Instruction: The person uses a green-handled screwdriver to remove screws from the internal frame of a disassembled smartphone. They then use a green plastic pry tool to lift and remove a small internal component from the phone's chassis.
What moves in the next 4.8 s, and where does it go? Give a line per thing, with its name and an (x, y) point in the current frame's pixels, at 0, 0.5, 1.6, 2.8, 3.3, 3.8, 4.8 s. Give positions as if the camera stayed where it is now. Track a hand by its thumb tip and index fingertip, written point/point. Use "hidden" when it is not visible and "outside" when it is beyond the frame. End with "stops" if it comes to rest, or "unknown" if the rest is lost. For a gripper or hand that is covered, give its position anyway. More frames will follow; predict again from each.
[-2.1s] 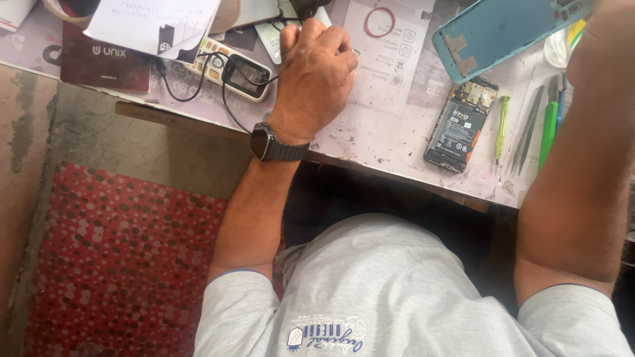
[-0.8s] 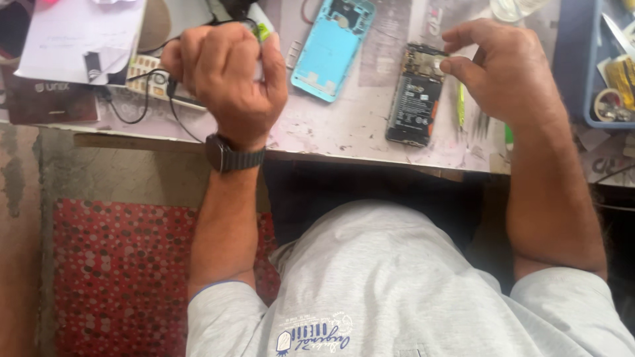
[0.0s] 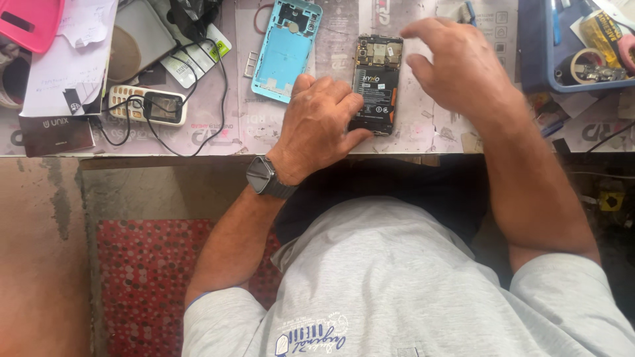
left hand: (371, 139)/(358, 110) (368, 132)/(354, 103) (380, 82)/(398, 47) (380, 82)/(394, 49) (387, 79)/(385, 40) (370, 37)/(342, 25) (360, 143)/(358, 122)
right hand: (414, 57)/(409, 31) (410, 43)/(400, 17) (480, 95)/(489, 62) (488, 84)/(503, 81) (553, 72)/(572, 47) unknown

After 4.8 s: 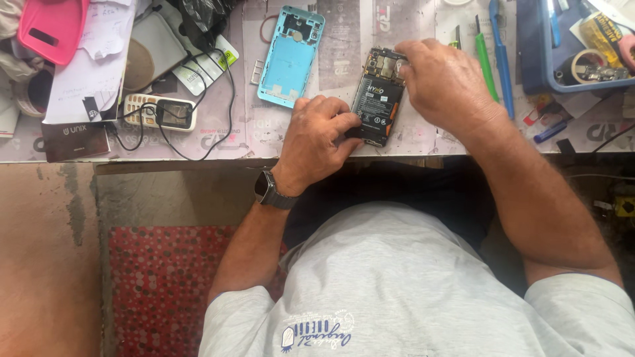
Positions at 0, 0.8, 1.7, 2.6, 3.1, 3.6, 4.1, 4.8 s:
green utility knife: (486, 69) (486, 69) (486, 69) (525, 64) (534, 55) (527, 66) (529, 69) (530, 83)
left hand: (360, 145)/(358, 123) (369, 117)/(360, 69) (376, 87)/(392, 42) (372, 72)/(396, 43) (369, 87)/(398, 46) (368, 90)/(396, 43) stops
right hand: (407, 68)/(405, 49) (396, 59)/(397, 46) (519, 79)/(529, 66) (490, 41)/(500, 25) (494, 49)/(493, 34) (486, 55)/(490, 36) (487, 57)/(493, 38) (478, 64)/(484, 50)

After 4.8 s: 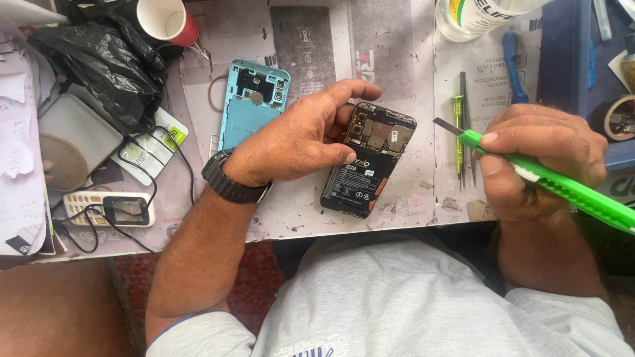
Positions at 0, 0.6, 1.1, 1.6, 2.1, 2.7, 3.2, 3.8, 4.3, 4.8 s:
green utility knife: (551, 180) (498, 151) (483, 136) (485, 103) (485, 103) hidden hidden hidden hidden hidden
yellow-green precision screwdriver: (458, 141) (458, 141) (458, 141) (445, 123) (488, 91) (453, 100) (451, 98) (431, 115) (422, 115) (423, 114)
left hand: (350, 155)/(380, 92) (370, 132)/(365, 93) (366, 138)/(351, 100) (354, 167)/(341, 109) (352, 170)/(349, 107) (352, 173)/(358, 102) stops
right hand: (486, 146)/(494, 131) (491, 116)/(482, 106) (472, 140)/(471, 122) (444, 141)/(447, 106) (453, 103)/(469, 99) (435, 109)/(486, 76) (432, 107)/(484, 83) (413, 130)/(443, 106) (427, 120)/(432, 109) (425, 120)/(431, 109)

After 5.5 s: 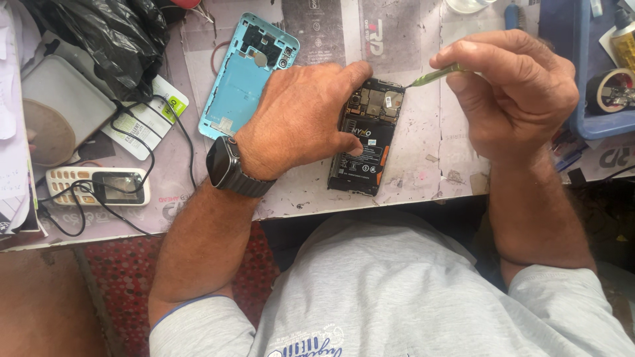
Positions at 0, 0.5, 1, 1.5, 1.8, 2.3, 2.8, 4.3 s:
yellow-green precision screwdriver: (446, 71) (440, 78) stops
right hand: (440, 81)/(455, 60) (438, 86)/(454, 66) (440, 84)/(452, 67) (440, 81)/(450, 66) (436, 89)/(451, 72) (442, 85)/(451, 71) (440, 81)/(447, 69) (444, 82)/(459, 60)

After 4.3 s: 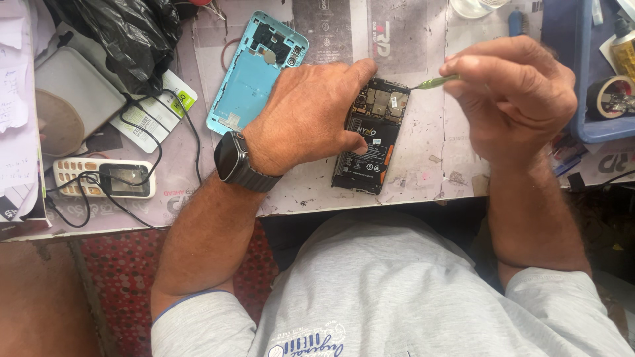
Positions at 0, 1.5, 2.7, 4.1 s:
yellow-green precision screwdriver: (444, 79) (443, 45) (423, 50) (392, 57)
left hand: (364, 146)/(368, 72) (347, 78)/(336, 72) (365, 100)/(358, 74) (363, 105)/(354, 79)
right hand: (449, 84)/(464, 62) (464, 40)/(505, 9) (422, 46)/(457, 27) (389, 63)/(411, 41)

